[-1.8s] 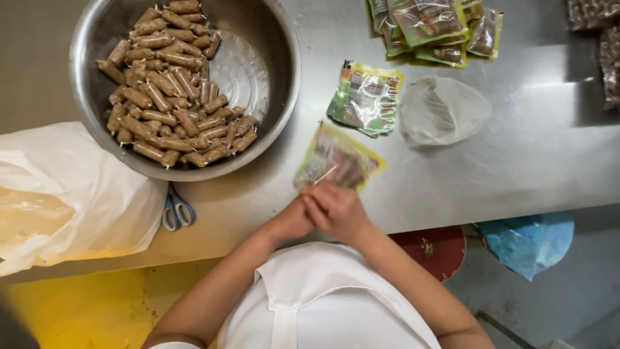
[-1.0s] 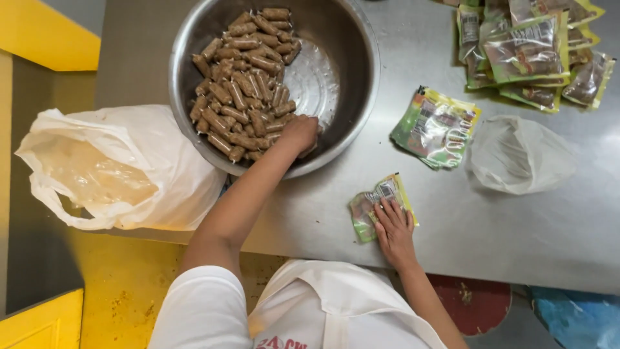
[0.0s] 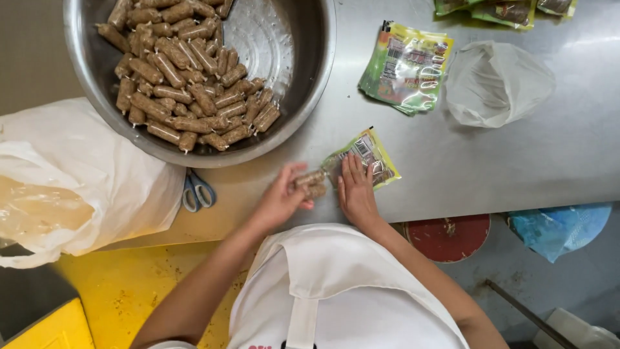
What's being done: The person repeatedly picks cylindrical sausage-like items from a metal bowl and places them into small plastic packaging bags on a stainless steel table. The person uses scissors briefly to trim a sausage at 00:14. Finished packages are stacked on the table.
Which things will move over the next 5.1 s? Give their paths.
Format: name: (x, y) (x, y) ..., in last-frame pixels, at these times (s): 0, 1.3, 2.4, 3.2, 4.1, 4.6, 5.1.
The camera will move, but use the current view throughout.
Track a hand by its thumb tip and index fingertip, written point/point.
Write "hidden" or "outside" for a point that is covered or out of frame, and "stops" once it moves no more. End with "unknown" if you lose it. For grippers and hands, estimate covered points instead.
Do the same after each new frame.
green and yellow plastic pouch: (361, 165) (352, 166) outside outside stops
green and yellow plastic pouch: (409, 68) (409, 68) (409, 68) (420, 61) (403, 122) (431, 128) (374, 159)
bunch of small brown sausages: hidden hidden hidden outside (378, 131) (425, 136) (376, 165)
left hand: (305, 189)/(304, 164) (303, 178)/(306, 165) (239, 46)/(245, 59) outside (386, 148)/(373, 97) (399, 178)/(412, 162) (380, 187)/(376, 174)
right hand: (338, 178)/(343, 157) (361, 183)/(374, 144) outside (409, 89)/(411, 88) (411, 132)/(410, 125) (389, 158)/(384, 153) (355, 194)/(352, 187)

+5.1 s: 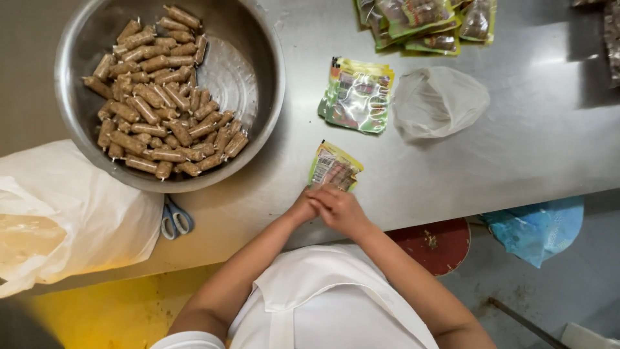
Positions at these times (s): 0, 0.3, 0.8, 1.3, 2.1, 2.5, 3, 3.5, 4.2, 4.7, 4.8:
green and yellow plastic pouch: (334, 171) (338, 172) (331, 179) (328, 179) (331, 175) (331, 174) (326, 174) (326, 174) (384, 130) outside outside
bunch of small brown sausages: hidden hidden hidden (210, 102) (312, 180) hidden hidden hidden hidden hidden hidden
small brown sausage: hidden hidden hidden hidden hidden hidden (238, 127) (308, 177) hidden hidden hidden
left hand: (340, 195)/(337, 184) (336, 185)/(343, 169) (305, 174)/(309, 168) (215, 106)/(211, 100) (312, 185)/(315, 168) (319, 171)/(321, 174) (238, 129)/(242, 124) (309, 175)/(310, 166) (308, 145)/(317, 143) (241, 115)/(248, 114) (206, 93)/(211, 90)
right hand: (310, 199)/(307, 193) (328, 198)/(323, 191) (332, 190)/(328, 174) (320, 195)/(325, 170) (310, 181)/(312, 161) (327, 179)/(328, 169) (327, 183)/(327, 170) (332, 195)/(346, 156) (410, 135)/(408, 129) (410, 27)/outside (389, 29)/outside

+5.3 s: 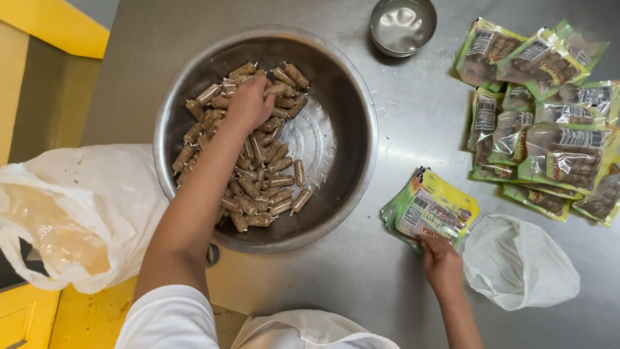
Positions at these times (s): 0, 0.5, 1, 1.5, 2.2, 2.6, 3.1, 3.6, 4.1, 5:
green and yellow plastic pouch: (436, 211) (436, 235) (404, 273) (431, 309) (401, 291) (365, 296) (354, 297) (355, 298) (358, 293) (349, 292)
bunch of small brown sausages: (266, 87) (318, 80) (378, 278) (393, 332) (383, 289) hidden hidden hidden hidden hidden
bunch of small brown sausages: hidden hidden hidden hidden hidden hidden hidden (292, 208) (295, 304) hidden
left hand: (272, 95)/(270, 93) (328, 73)/(322, 69) (388, 308)/(389, 263) (387, 344)/(397, 333) (365, 321)/(376, 294) (362, 314)/(365, 310) (303, 177)/(306, 173) (295, 207)/(305, 205) (294, 324)/(305, 290) (306, 255)/(313, 251)
right hand: (424, 245)/(421, 235) (444, 240)/(443, 236) (392, 290)/(391, 286) (409, 324)/(409, 319) outside (345, 326)/(349, 310) (347, 314)/(348, 293) (327, 314)/(341, 293) (333, 303)/(345, 284) (348, 307)/(353, 290)

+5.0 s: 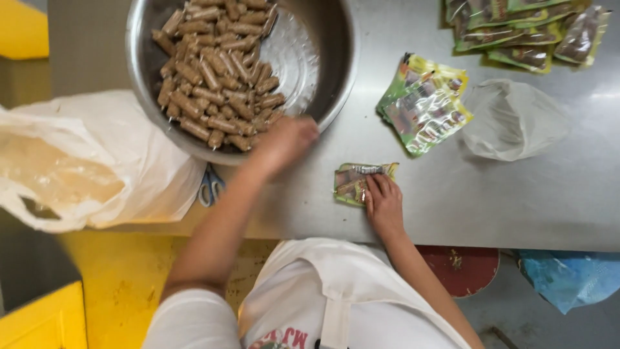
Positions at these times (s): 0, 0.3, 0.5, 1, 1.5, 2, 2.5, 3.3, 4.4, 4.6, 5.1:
green and yellow plastic pouch: (364, 183) (365, 184) (365, 180) (369, 179) (384, 175) (450, 133) outside outside stops
green and yellow plastic pouch: (427, 116) (427, 116) (427, 116) (427, 116) (427, 116) (427, 116) (427, 116) (434, 109) (412, 153) (410, 176) (392, 176)
small brown sausage: hidden (280, 125) (297, 164) (350, 177) hidden hidden hidden hidden hidden hidden hidden
bunch of small brown sausages: hidden hidden hidden hidden hidden hidden hidden outside (382, 152) (392, 175) (356, 148)
left hand: (314, 138)/(319, 138) (269, 140)/(272, 130) (293, 166)/(302, 149) (350, 175)/(344, 174) (367, 178)/(374, 173) (339, 174)/(352, 165) (282, 84)/(286, 76) outside (383, 160)/(374, 124) (397, 183)/(399, 160) (367, 159)/(348, 134)
right hand: (366, 192)/(367, 177) (368, 192)/(368, 177) (384, 188)/(392, 166) (368, 204)/(386, 166) (356, 208)/(368, 178) (473, 147)/(475, 135) (491, 26)/outside (409, 126)/(409, 126) (398, 170)/(401, 170) (421, 160)/(421, 156) (408, 157)/(406, 149)

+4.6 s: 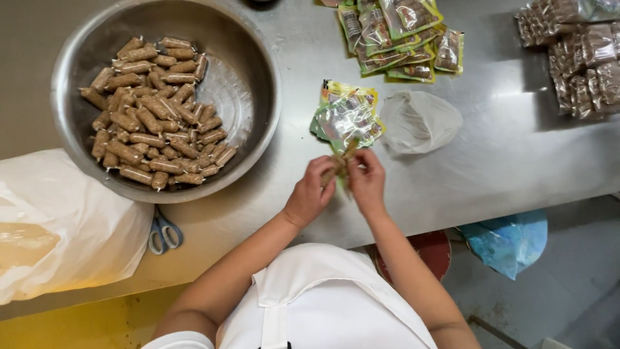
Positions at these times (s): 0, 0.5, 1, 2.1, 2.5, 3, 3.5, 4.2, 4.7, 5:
green and yellow plastic pouch: (344, 170) (333, 172) (351, 160) (318, 191) (316, 188) (312, 184) (318, 185) (312, 186) (312, 186) (307, 184)
bunch of small brown sausages: (329, 172) (295, 156) (345, 162) hidden hidden hidden hidden hidden hidden hidden
bunch of small brown sausages: hidden hidden hidden hidden (225, 126) (257, 196) (277, 170) (285, 205) hidden hidden
left hand: (335, 178)/(332, 157) (306, 163)/(287, 145) (329, 192)/(336, 183) (218, 122)/(219, 118) (233, 127)/(233, 106) (261, 197)/(258, 189) (277, 176)/(273, 163) (281, 213)/(277, 197) (302, 190)/(301, 197) (231, 154)/(228, 149)
right hand: (353, 158)/(351, 154) (340, 156)/(337, 148) (317, 178)/(314, 172) (314, 206)/(310, 186) (310, 205)/(312, 181) (295, 190)/(295, 176) (294, 188)/(297, 170) (294, 197)/(294, 178) (309, 191)/(309, 181) (313, 189)/(310, 176)

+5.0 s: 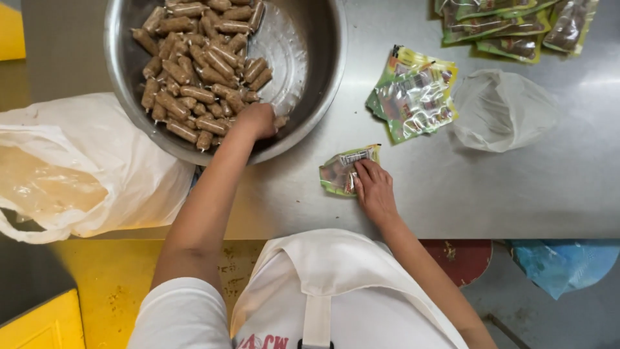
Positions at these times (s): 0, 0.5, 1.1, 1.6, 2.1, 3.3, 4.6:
green and yellow plastic pouch: (350, 171) (348, 174) (399, 149) (498, 8) (503, 10) stops
green and yellow plastic pouch: (417, 101) (417, 101) (417, 101) (417, 101) (424, 99) (388, 163) (359, 167)
small brown sausage: (278, 123) (315, 181) hidden hidden hidden hidden hidden
bunch of small brown sausages: hidden hidden hidden hidden (237, 1) (385, 159) (353, 171)
left hand: (274, 129)/(272, 122) (306, 184)/(311, 172) (346, 176)/(355, 173) (233, 44)/(238, 33) (242, 23)/outside (388, 170)/(388, 149) (363, 184)/(363, 164)
right hand: (356, 180)/(355, 164) (358, 195)/(373, 157) (423, 153)/(421, 143) (459, 44)/(492, 4) (395, 117)/(395, 109) (394, 144)/(394, 136) (370, 186)/(364, 168)

